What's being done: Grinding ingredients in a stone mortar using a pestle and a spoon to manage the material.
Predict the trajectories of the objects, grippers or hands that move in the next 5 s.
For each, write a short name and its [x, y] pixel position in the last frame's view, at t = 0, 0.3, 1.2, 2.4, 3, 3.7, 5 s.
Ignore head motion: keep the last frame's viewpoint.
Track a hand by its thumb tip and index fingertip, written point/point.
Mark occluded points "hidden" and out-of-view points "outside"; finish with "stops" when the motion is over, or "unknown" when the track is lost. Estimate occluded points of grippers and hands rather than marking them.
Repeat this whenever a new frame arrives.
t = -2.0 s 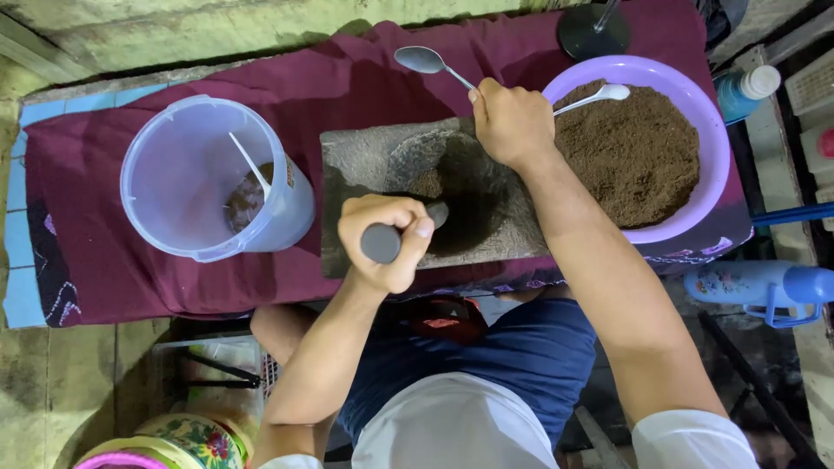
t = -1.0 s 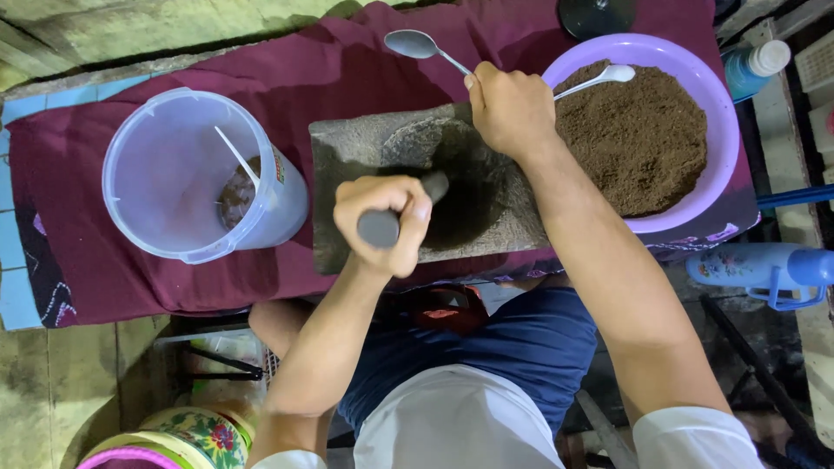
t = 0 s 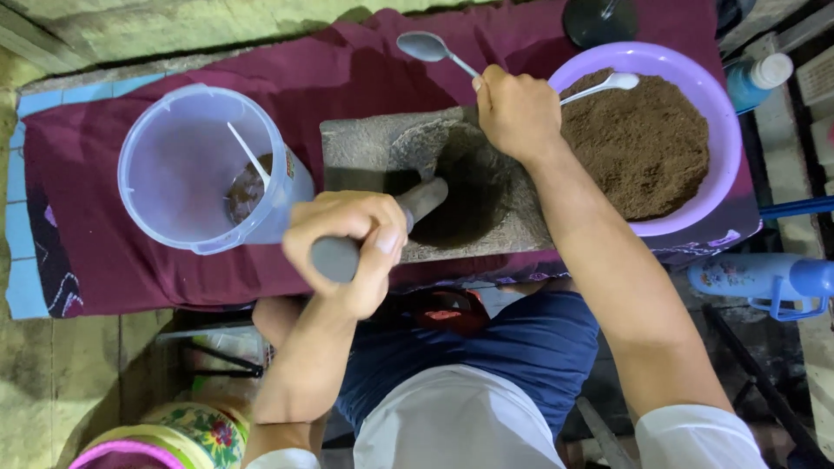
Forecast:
dark gray pestle: [397, 219] [423, 215] [427, 208] [428, 215] [428, 217] [433, 216] [421, 221]
left hand: [401, 219]/[365, 261] [447, 192]/[409, 225] [458, 192]/[410, 228] [459, 202]/[415, 235] [458, 211]/[414, 242] [463, 216]/[422, 246] [440, 216]/[403, 244]

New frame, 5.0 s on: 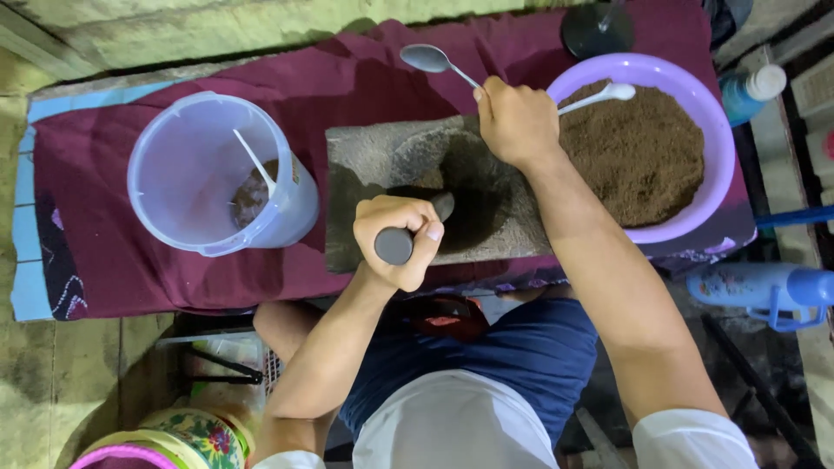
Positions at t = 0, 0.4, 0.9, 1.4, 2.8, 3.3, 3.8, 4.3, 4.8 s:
dark gray pestle: [421, 223] [417, 199] [408, 215] [376, 231] [340, 225] stops
metal spoon: [457, 70] [457, 72] [459, 71] [478, 47] [474, 180] [478, 169] [465, 198] [453, 177] [464, 173]
left hand: [440, 219]/[404, 245] [434, 200]/[399, 238] [408, 233]/[370, 270] [347, 226]/[338, 236] [213, 248]/[234, 269] stops
right hand: [479, 91]/[493, 105] [480, 93]/[494, 107] [482, 93]/[494, 105] [494, 82]/[487, 76] [493, 191]/[472, 178] [499, 192]/[476, 170] [483, 218]/[465, 200] [480, 202]/[455, 175] [490, 203]/[466, 175]

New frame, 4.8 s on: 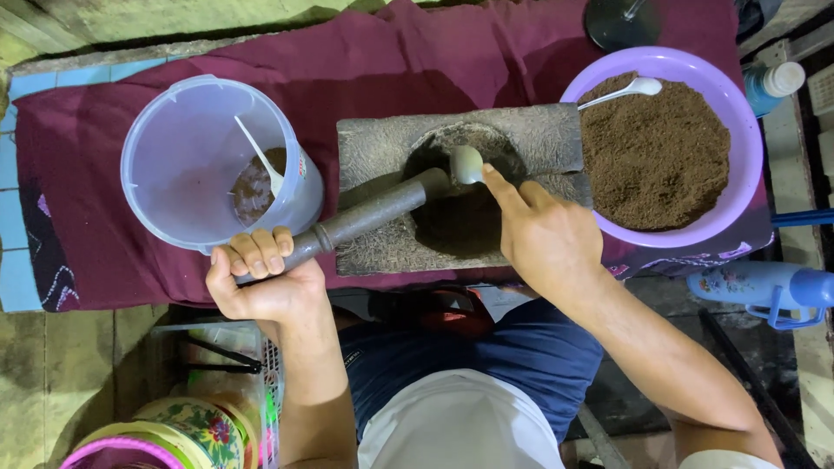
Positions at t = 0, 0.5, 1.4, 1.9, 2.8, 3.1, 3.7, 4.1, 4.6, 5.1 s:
dark gray pestle: [347, 225] [342, 222] [322, 212] stops
metal spoon: [489, 173] [483, 174] [475, 182] [471, 169] [508, 181] [509, 187] [511, 187] [510, 183] [521, 187] [518, 187]
left hand: [216, 255]/[239, 278] [203, 255]/[232, 269] [241, 230]/[214, 236] [260, 238]/[209, 242] [254, 242]/[221, 243] [261, 239]/[215, 242] [261, 241]/[214, 245] [261, 239]/[214, 243] [258, 244]/[220, 244] [258, 245]/[224, 242]
right hand: [515, 206]/[490, 175] [507, 204]/[483, 177] [499, 206]/[476, 185] [498, 177]/[492, 178] [545, 190]/[544, 194] [538, 200]/[529, 202] [538, 200]/[536, 206] [537, 205]/[533, 212] [566, 186]/[571, 211] [545, 174]/[537, 205]

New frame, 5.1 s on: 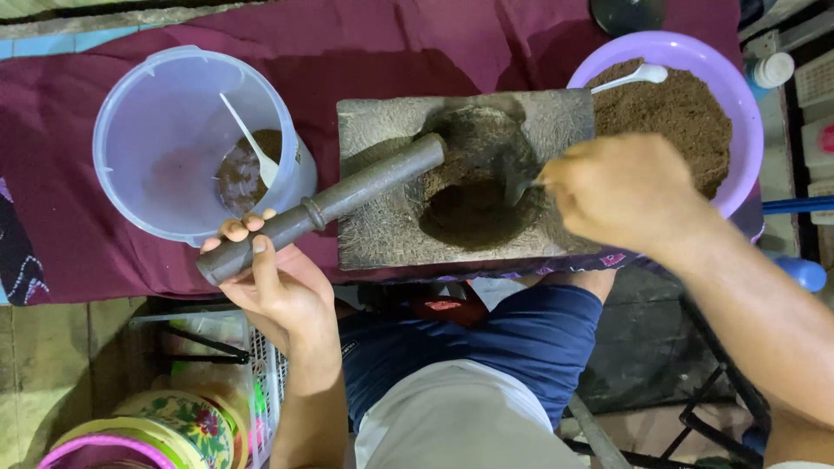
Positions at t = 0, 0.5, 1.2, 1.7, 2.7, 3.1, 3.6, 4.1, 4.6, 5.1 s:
metal spoon: [538, 182] [526, 190] [546, 174] [550, 167] [525, 163] [520, 171] [521, 169] [482, 174] [476, 203] [501, 199]
left hand: [263, 245]/[225, 242] [262, 240]/[213, 243] [261, 247]/[219, 244] [261, 245]/[228, 246] [259, 242]/[219, 241] [263, 238]/[211, 240] [264, 238]/[212, 241] [266, 242]/[211, 238] [261, 246]/[194, 244] [291, 302]/[258, 325]
right hand: [569, 170]/[558, 201] [551, 187]/[545, 197] [575, 168]/[567, 189] [581, 160]/[561, 165] [557, 152]/[532, 162] [541, 165]/[527, 168] [569, 178]/[549, 167] [516, 182]/[497, 185] [503, 210]/[493, 214] [538, 191]/[501, 197]

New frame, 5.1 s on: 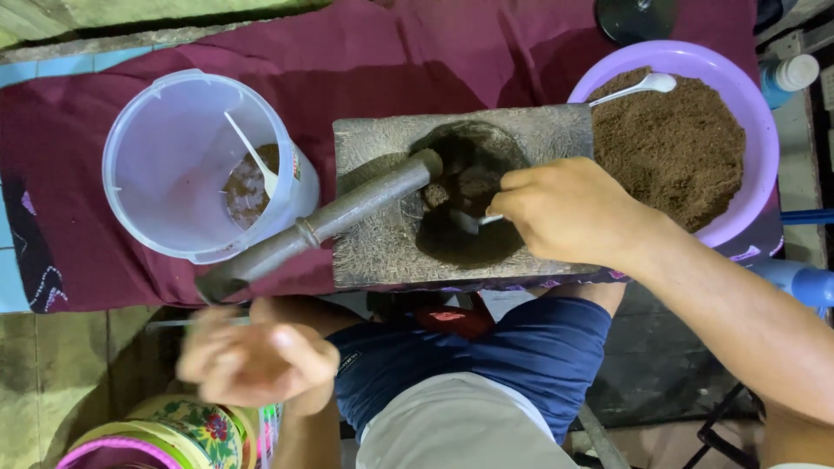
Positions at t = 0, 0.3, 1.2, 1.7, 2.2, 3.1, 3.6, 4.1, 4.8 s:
metal spoon: [493, 218] [490, 191] [486, 195] [484, 196] [488, 177] [486, 182] [474, 180] [487, 159] [482, 168]
left hand: [273, 326]/[238, 350] [398, 257]/[406, 249] [386, 250]/[396, 250] [382, 246]/[392, 245] stops
right hand: [530, 211]/[493, 215] [512, 199]/[505, 197] [526, 175]/[527, 180] [516, 196]/[514, 199] [518, 179]/[514, 182] [510, 185]/[506, 188] [503, 190]/[499, 188] [517, 163]/[513, 160] [513, 180]/[504, 178]

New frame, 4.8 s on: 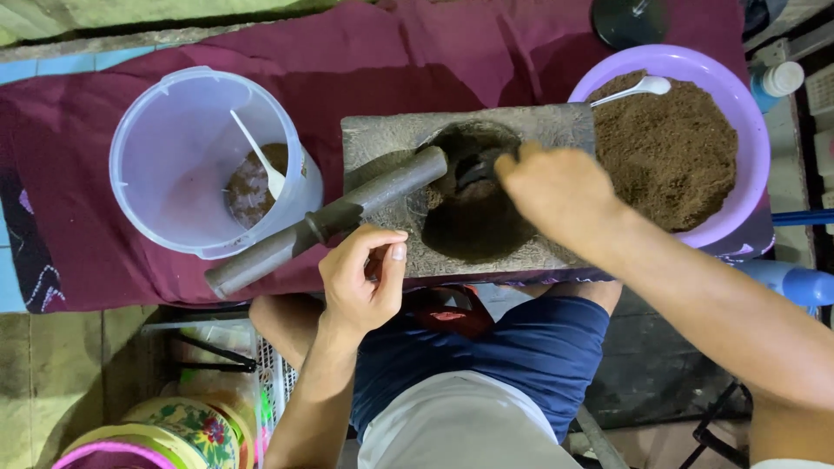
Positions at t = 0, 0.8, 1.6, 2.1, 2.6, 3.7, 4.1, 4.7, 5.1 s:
metal spoon: [490, 165] [483, 160] [489, 153] [474, 178] [465, 188] [508, 155] [507, 175] [484, 183] [474, 176]
right hand: [521, 177]/[511, 175] [505, 164]/[494, 162] [517, 163]/[507, 166] [505, 181]/[495, 183] [495, 198]/[488, 196] [537, 155]/[534, 154] [541, 177]/[538, 178] [517, 184]/[514, 189] [505, 192]/[501, 192]

